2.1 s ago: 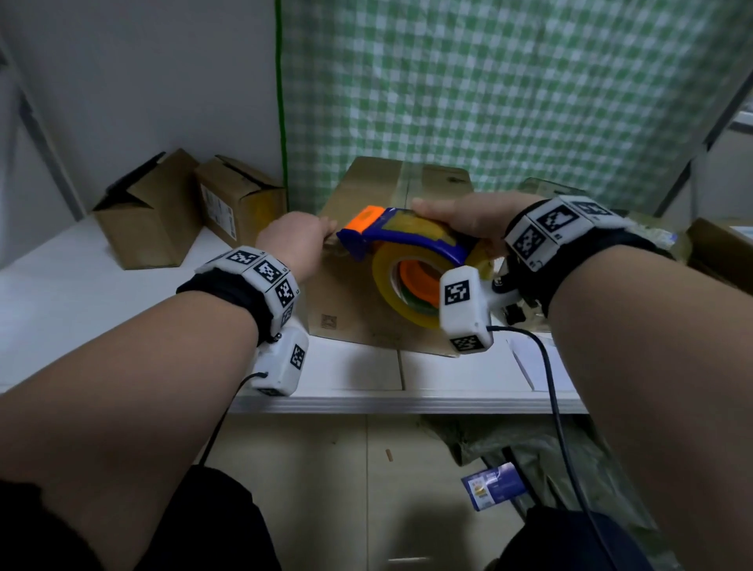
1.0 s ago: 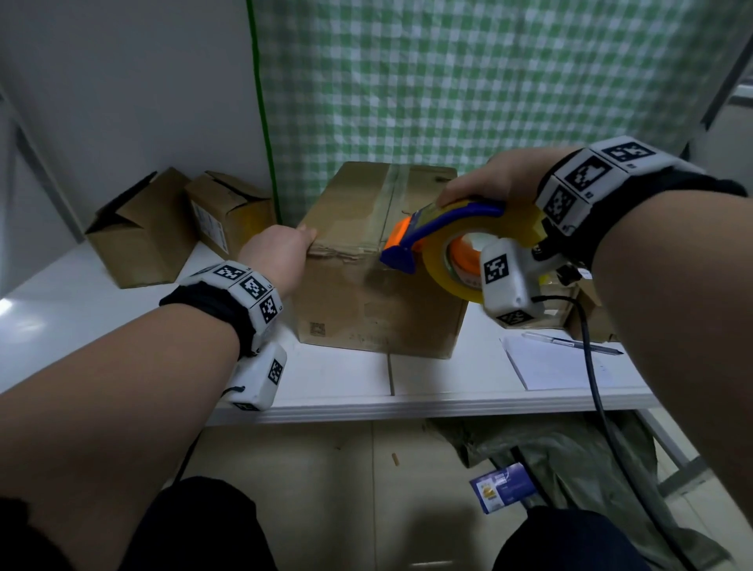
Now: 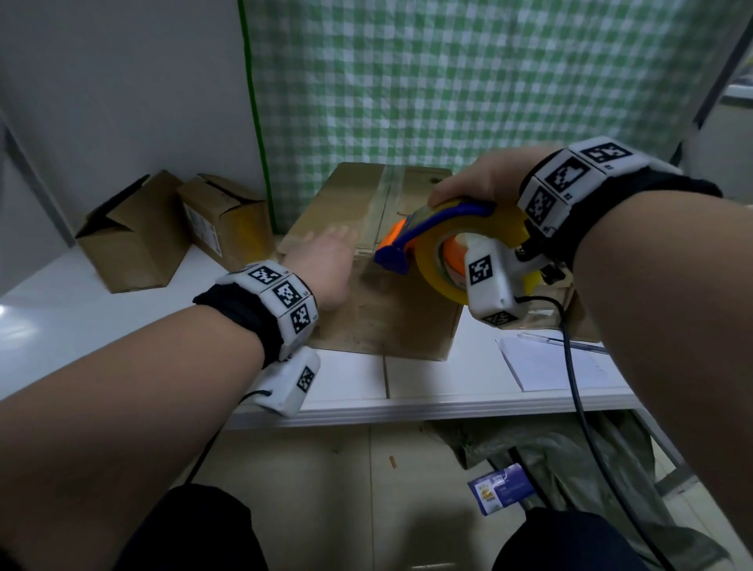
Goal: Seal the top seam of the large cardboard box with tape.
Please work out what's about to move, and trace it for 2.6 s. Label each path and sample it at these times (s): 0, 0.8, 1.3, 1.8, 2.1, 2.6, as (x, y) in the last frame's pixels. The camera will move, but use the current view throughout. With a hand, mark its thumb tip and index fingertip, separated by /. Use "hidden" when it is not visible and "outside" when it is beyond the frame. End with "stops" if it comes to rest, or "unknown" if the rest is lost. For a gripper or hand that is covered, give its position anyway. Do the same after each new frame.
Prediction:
blue and orange tape dispenser with tape roll: (453, 247) (435, 244) (492, 245) (516, 263) (518, 267) (508, 269)
left hand: (342, 278)/(354, 229) (349, 298)/(364, 226) (363, 295)/(370, 230) (384, 297)/(371, 231) (405, 283)/(421, 227) (405, 249)/(405, 250)
right hand: (426, 202)/(457, 217) (407, 195)/(436, 224) (464, 202)/(491, 225) (491, 226)/(512, 242) (492, 230)/(513, 251) (487, 228)/(514, 253)

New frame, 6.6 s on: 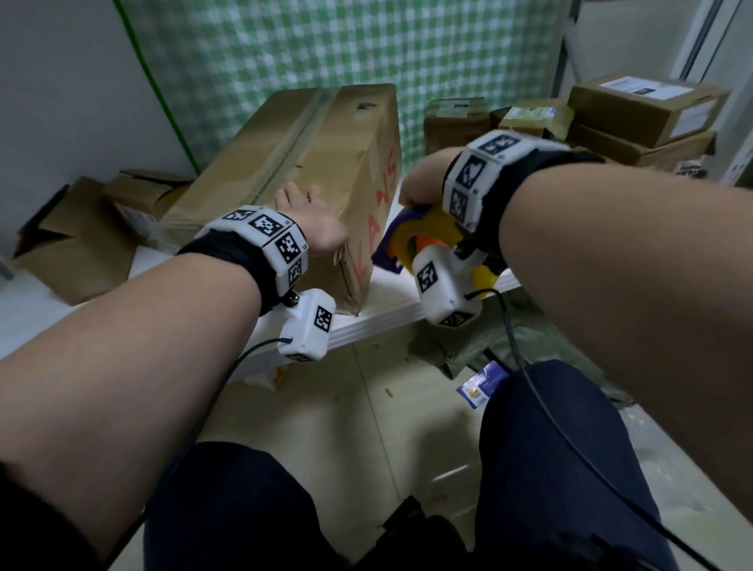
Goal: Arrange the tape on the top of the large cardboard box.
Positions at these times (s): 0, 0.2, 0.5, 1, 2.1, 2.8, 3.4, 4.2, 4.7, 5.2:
blue and orange tape dispenser with tape roll: hidden (419, 186) (362, 121) (299, 155) (343, 136) stops
large cardboard box with red KANS lettering: (308, 182) (313, 185) (334, 197) (302, 232) (341, 222) (344, 223) (345, 226) (320, 210) (338, 210) (310, 219)
left hand: (340, 232)/(307, 182) (346, 238)/(312, 184) (353, 243)/(323, 212) (303, 222)/(328, 190) (359, 212)/(361, 191) (370, 188)/(366, 198) (360, 203)/(369, 194) (266, 225)/(274, 187) (290, 220)/(301, 196) (237, 233)/(268, 192)

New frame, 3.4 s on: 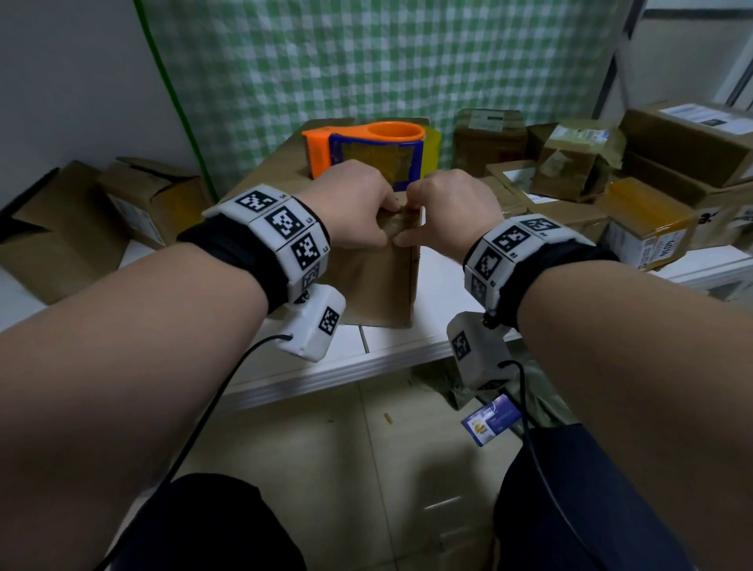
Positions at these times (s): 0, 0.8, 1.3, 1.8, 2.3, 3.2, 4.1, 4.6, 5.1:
large cardboard box with red KANS lettering: (365, 253) (338, 230) (359, 234) (325, 242) (320, 248) (320, 251) (336, 246) (339, 240) (341, 239)
left hand: (386, 229)/(397, 217) (273, 243)/(286, 198) (302, 242)/(317, 212) (237, 250)/(278, 204) (274, 268)/(273, 200) (273, 232)/(286, 199) (312, 237)/(282, 219) (314, 260)/(284, 220) (311, 274)/(291, 209)
right hand: (396, 234)/(412, 208) (413, 205)/(418, 216) (463, 200)/(449, 201) (312, 249)/(305, 218) (274, 219)/(293, 216) (299, 229)/(299, 216) (312, 233)/(334, 204) (324, 248)/(335, 202) (332, 243)/(345, 206)

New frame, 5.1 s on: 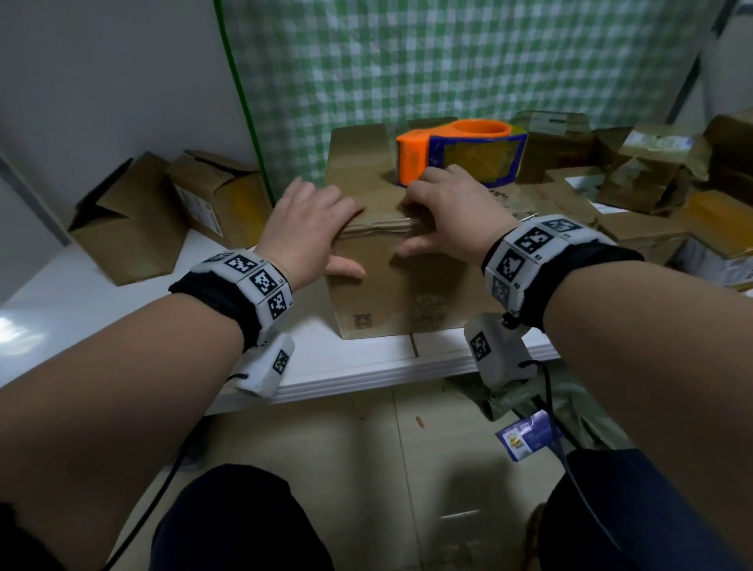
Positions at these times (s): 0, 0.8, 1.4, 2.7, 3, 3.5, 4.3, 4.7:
large cardboard box with red KANS lettering: (402, 241) (442, 235) (451, 239) (423, 219) (415, 218) (428, 234) (414, 232) (412, 234)
left hand: (371, 274)/(353, 209) (455, 242)/(410, 206) (493, 223)/(442, 213) (545, 227)/(485, 216) (509, 241)/(471, 198) (408, 235)/(383, 193) (333, 247)/(337, 196) (325, 264)/(334, 193)
right hand: (395, 245)/(409, 208) (519, 187)/(505, 212) (541, 178)/(501, 197) (548, 177)/(497, 195) (533, 188)/(503, 196) (497, 216)/(507, 194) (523, 219)/(496, 193) (534, 232)/(496, 191)

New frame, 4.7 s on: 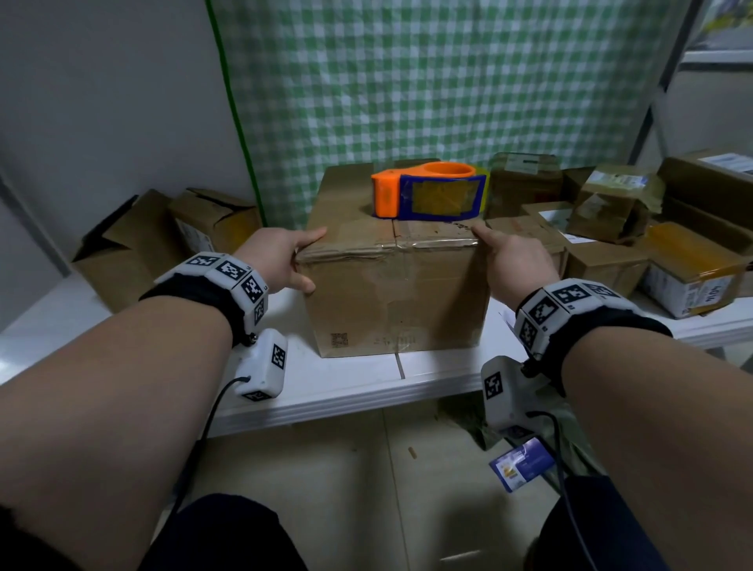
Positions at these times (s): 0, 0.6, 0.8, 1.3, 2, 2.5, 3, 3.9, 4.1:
large cardboard box with red KANS lettering: (395, 261) (392, 263) (388, 269) (381, 262) (370, 245) (356, 241) (357, 232) (377, 246) (376, 253)
left hand: (315, 290)/(324, 225) (316, 302)/(320, 230) (329, 309)/(330, 249) (377, 266)/(391, 247) (280, 215)/(287, 210) (268, 213)/(257, 200) (257, 213)/(240, 210) (269, 234)/(266, 254) (268, 243)/(274, 258)
right hand: (506, 259)/(471, 223) (472, 263)/(502, 213) (436, 269)/(501, 225) (377, 294)/(430, 223) (411, 257)/(432, 223) (452, 227)/(439, 203) (473, 228)/(478, 218) (383, 227)/(435, 210) (378, 214)/(414, 227)

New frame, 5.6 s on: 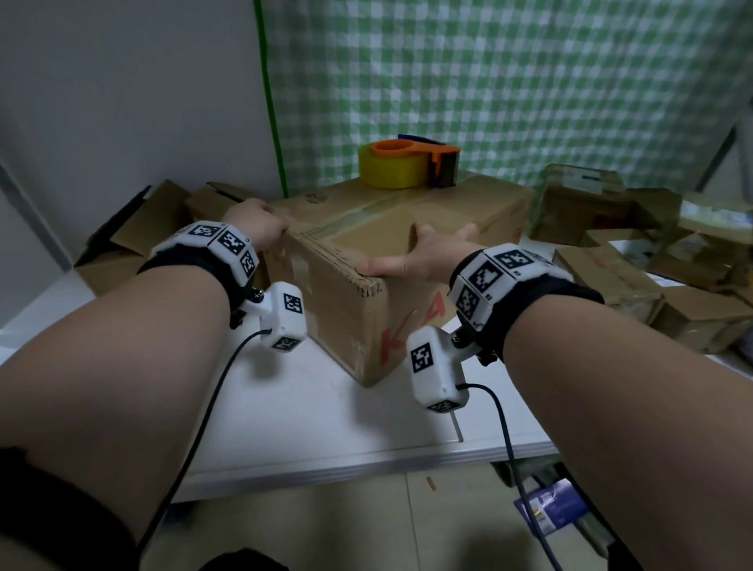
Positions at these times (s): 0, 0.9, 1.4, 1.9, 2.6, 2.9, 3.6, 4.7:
blue and orange tape dispenser with tape roll: (408, 162) (408, 162) (408, 162) (421, 182) (455, 150) (538, 144) (592, 159) (557, 237)
large cardboard box with red KANS lettering: (388, 259) (417, 288) (432, 302) (433, 321) (433, 321) (433, 321) (433, 321) (434, 309)
left hand: (289, 221)/(272, 215) (370, 240)/(326, 251) (384, 224)/(342, 248) (414, 176)/(384, 173) (434, 131)/(417, 145) (480, 114)/(492, 136) (490, 215)/(512, 218) (413, 198)/(410, 240)
right hand: (359, 261)/(422, 224) (500, 277)/(510, 290) (532, 262)/(534, 269) (493, 235)/(490, 228) (526, 205)/(516, 223) (604, 158)/(561, 185) (702, 102)/(623, 149) (571, 156)/(562, 194)

